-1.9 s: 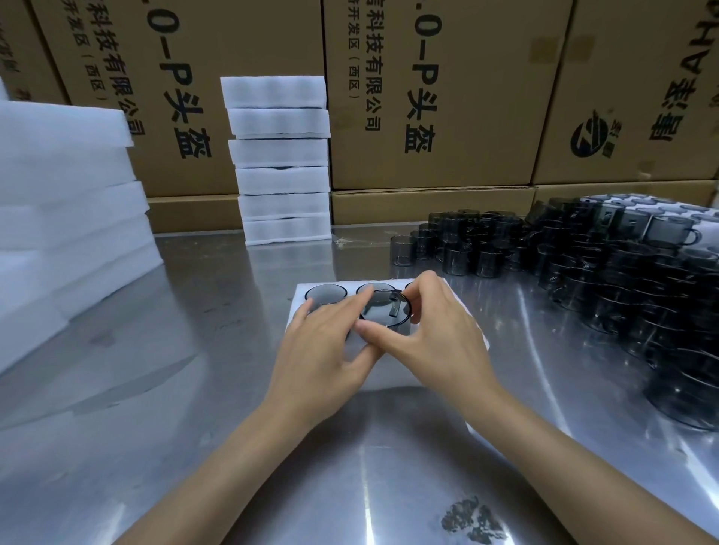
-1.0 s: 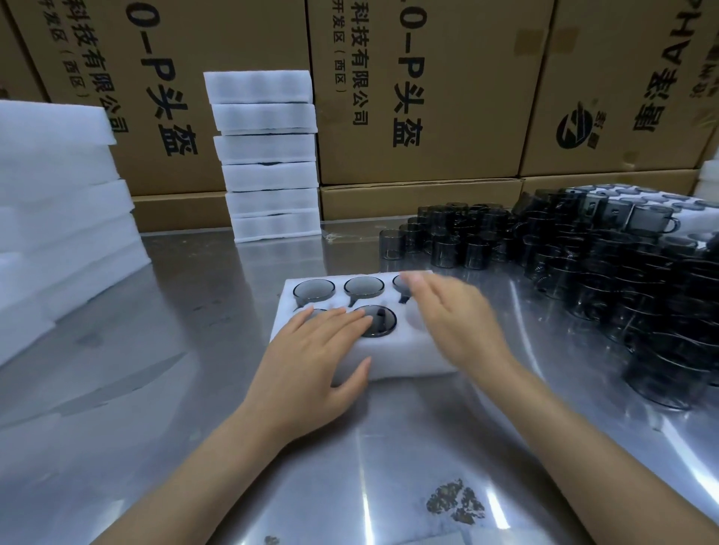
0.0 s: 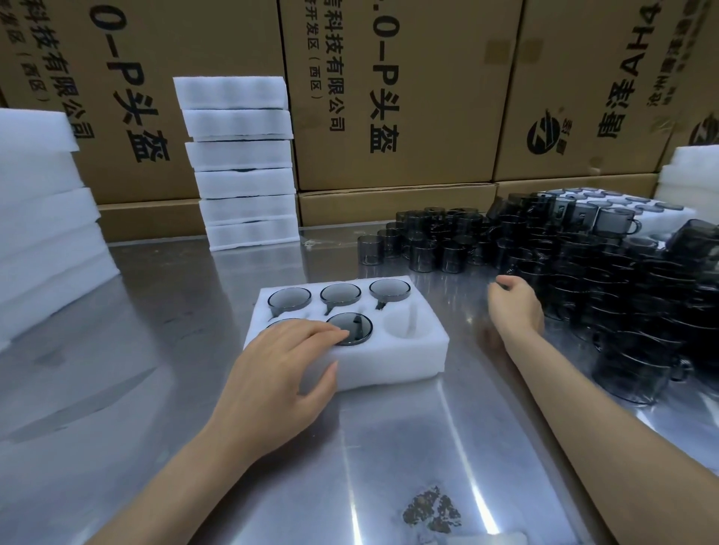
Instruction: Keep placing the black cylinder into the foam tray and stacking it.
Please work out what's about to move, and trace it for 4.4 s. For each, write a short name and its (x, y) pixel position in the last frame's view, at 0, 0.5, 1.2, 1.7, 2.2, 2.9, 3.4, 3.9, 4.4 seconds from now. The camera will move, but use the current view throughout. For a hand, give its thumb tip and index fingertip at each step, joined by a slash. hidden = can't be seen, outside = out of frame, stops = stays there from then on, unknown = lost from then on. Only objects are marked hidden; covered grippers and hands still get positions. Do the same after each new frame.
smoky black glass cup: (521, 278) (493, 283) (466, 291) (445, 292) (446, 291) (406, 311) (413, 308) (408, 325) (406, 322)
left hand: (334, 361)/(341, 339) (334, 362)/(342, 341) (334, 362)/(343, 342) (334, 362)/(344, 342) (334, 361)/(345, 342) (334, 361)/(344, 340) (390, 386)/(395, 312) (392, 382)/(388, 311) (388, 385)/(387, 326)
right hand: (495, 285)/(498, 274) (476, 295)/(467, 279) (460, 292)/(463, 269) (448, 290)/(451, 261) (424, 295)/(455, 273) (379, 325)/(402, 304) (399, 305)/(401, 266) (396, 310)/(391, 271) (402, 316)/(399, 284)

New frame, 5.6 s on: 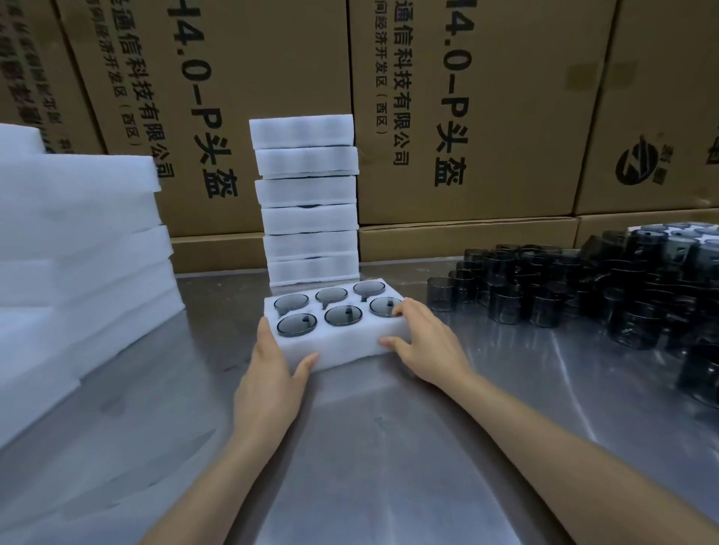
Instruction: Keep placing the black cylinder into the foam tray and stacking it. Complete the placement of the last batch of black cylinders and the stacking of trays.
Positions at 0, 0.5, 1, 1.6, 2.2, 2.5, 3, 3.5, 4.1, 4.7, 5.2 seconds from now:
white foam tray: (336, 326) (340, 296) (375, 285) (399, 281) (400, 279) (403, 277) (408, 275) (411, 271) (408, 264) (401, 258) (403, 259)
smoky black glass cup: (343, 316) (347, 286) (377, 276) (399, 272) (401, 269) (403, 268) (405, 265) (408, 262) (408, 256) (400, 249) (402, 250)
smoky black glass cup: (385, 307) (382, 280) (413, 274) (435, 273) (434, 270) (436, 268) (441, 265) (442, 262) (436, 254) (425, 247) (429, 249)
left hand: (313, 349)/(264, 312) (318, 317)/(285, 282) (324, 321)/(296, 282) (326, 323)/(300, 287) (326, 324)/(303, 289) (326, 324)/(303, 290) (328, 323)/(304, 290) (328, 322)/(305, 289) (329, 320)/(307, 288) (329, 323)/(310, 293) (319, 330)/(315, 329)
right hand: (382, 334)/(394, 317) (379, 304)/(390, 286) (407, 295)/(421, 283) (431, 297)/(446, 280) (432, 293)/(444, 276) (441, 287)/(445, 273) (405, 287)/(416, 270) (407, 277)/(417, 267) (391, 274)/(402, 258) (381, 282)/(381, 263) (395, 323)/(387, 320)

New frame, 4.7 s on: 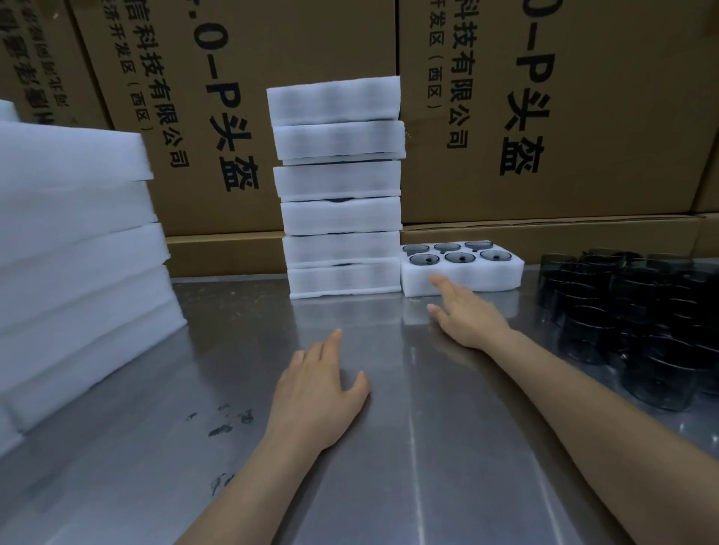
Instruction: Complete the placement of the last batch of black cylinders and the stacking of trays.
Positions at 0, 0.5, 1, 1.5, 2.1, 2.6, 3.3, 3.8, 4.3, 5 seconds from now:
white foam tray: outside outside outside outside outside (354, 436) (495, 501) (559, 523) outside outside
smoky black glass cup: hidden hidden hidden hidden hidden hidden hidden (689, 387) (713, 421) (624, 408)
left hand: (363, 363)/(337, 317) (347, 378)/(343, 373) outside/(402, 537) (16, 433)/outside outside outside (342, 494)/(373, 493) (409, 514)/(399, 458) (409, 515)/(405, 463) (404, 528)/(403, 462)
right hand: (432, 301)/(432, 274) (459, 372)/(445, 362) outside/(434, 480) outside/(422, 534) outside/(420, 544) (557, 502)/outside outside/(705, 458) (692, 417)/(703, 349) (670, 420)/(697, 433) (599, 485)/(592, 331)

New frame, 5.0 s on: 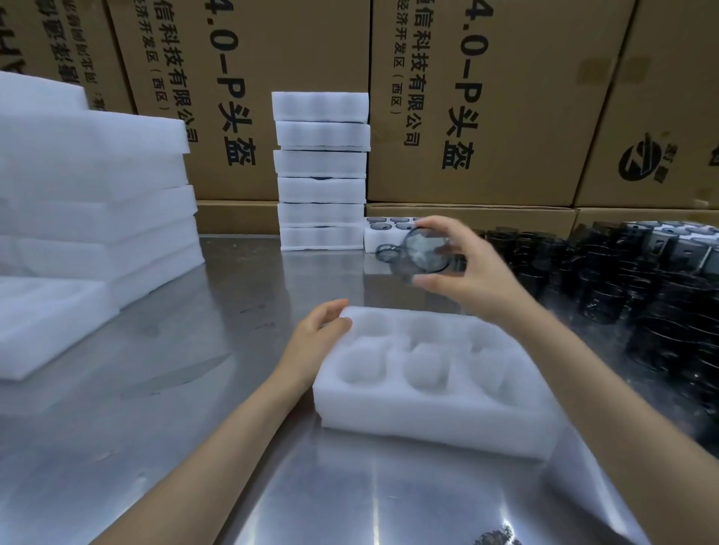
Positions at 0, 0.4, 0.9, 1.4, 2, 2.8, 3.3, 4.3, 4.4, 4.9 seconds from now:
smoky black glass cup: (420, 253) (373, 307) (373, 314) (371, 316) (372, 328) (374, 321) stops
smoky black glass cup: hidden hidden hidden hidden hidden (520, 280) (520, 280) (492, 267) (498, 275) (445, 267)
left hand: (347, 320)/(350, 302) (346, 315)/(363, 299) (345, 315)/(361, 297) (351, 316)/(366, 276) (362, 335)/(374, 311) (351, 354)/(375, 317) (352, 355)/(378, 321) (348, 353)/(376, 319) stops
right hand: (412, 280)/(414, 228) (375, 324)/(355, 292) (370, 320)/(367, 273) (376, 324)/(371, 278) (364, 341)/(363, 304) (492, 292)/(508, 277) (486, 266)/(511, 235) (489, 268)/(503, 288) (496, 269)/(507, 297) (469, 273)/(468, 286)

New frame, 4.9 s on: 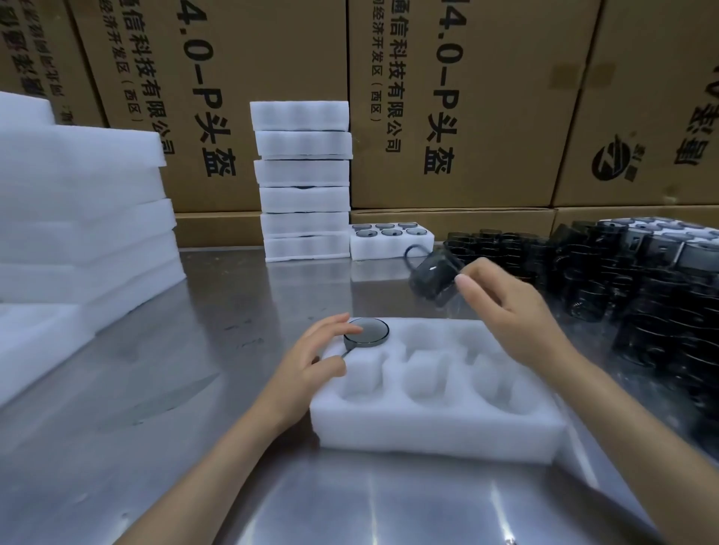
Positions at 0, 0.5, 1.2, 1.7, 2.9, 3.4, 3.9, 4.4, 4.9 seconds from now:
smoky black glass cup: (436, 275) (426, 324) (427, 327) (426, 328) (423, 335) stops
smoky black glass cup: hidden hidden hidden hidden hidden (549, 284) (541, 272) (534, 273) (516, 279)
left hand: (340, 370)/(367, 332) (339, 370)/(366, 333) (340, 372)/(366, 334) (361, 363)/(378, 320) (360, 316)/(362, 290) (358, 337)/(354, 308) (344, 334)/(355, 311) (354, 334)/(358, 311) (346, 330)/(355, 311)
right hand: (461, 280)/(460, 293) (422, 329)/(426, 309) (435, 335)/(416, 298) (422, 335)/(408, 296) (499, 290)/(483, 275) (540, 288)/(552, 269) (529, 282)/(539, 260) (536, 275)/(531, 261) (514, 283)/(516, 252)

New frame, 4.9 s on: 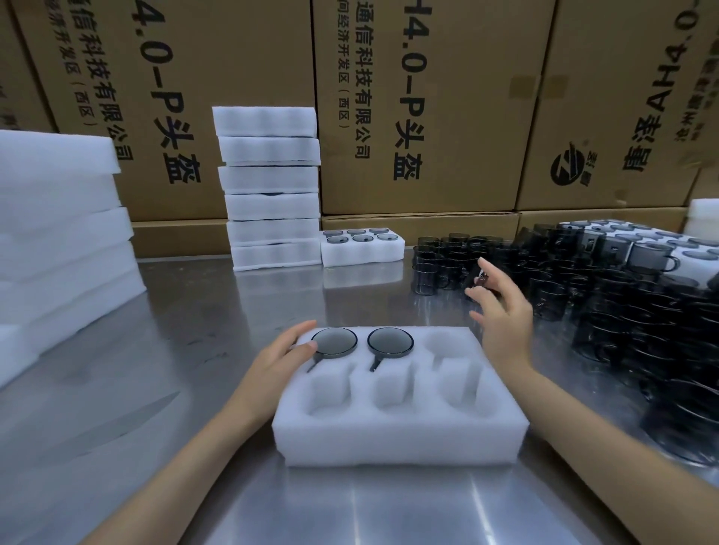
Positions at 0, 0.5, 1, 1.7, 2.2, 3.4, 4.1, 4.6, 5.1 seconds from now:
smoky black glass cup: (480, 283) (445, 329) (446, 328) (444, 334) (449, 344) stops
smoky black glass cup: hidden (548, 304) (548, 304) (548, 304) (548, 304) (552, 304) (515, 316) (503, 320) (522, 309)
left hand: (313, 340)/(322, 320) (321, 346)/(324, 319) (323, 347)/(323, 317) (321, 354)/(326, 323) (333, 332)/(332, 295) (423, 406)/(419, 395) (383, 382)/(397, 370) (329, 347)/(346, 333) (304, 342)/(328, 325)
right hand: (477, 287)/(479, 257) (453, 316)/(441, 300) (447, 321)/(441, 289) (450, 343)/(426, 319) (471, 322)/(445, 289) (528, 315)/(532, 301) (512, 318)/(515, 300) (500, 323)/(524, 296) (500, 298)/(525, 286)

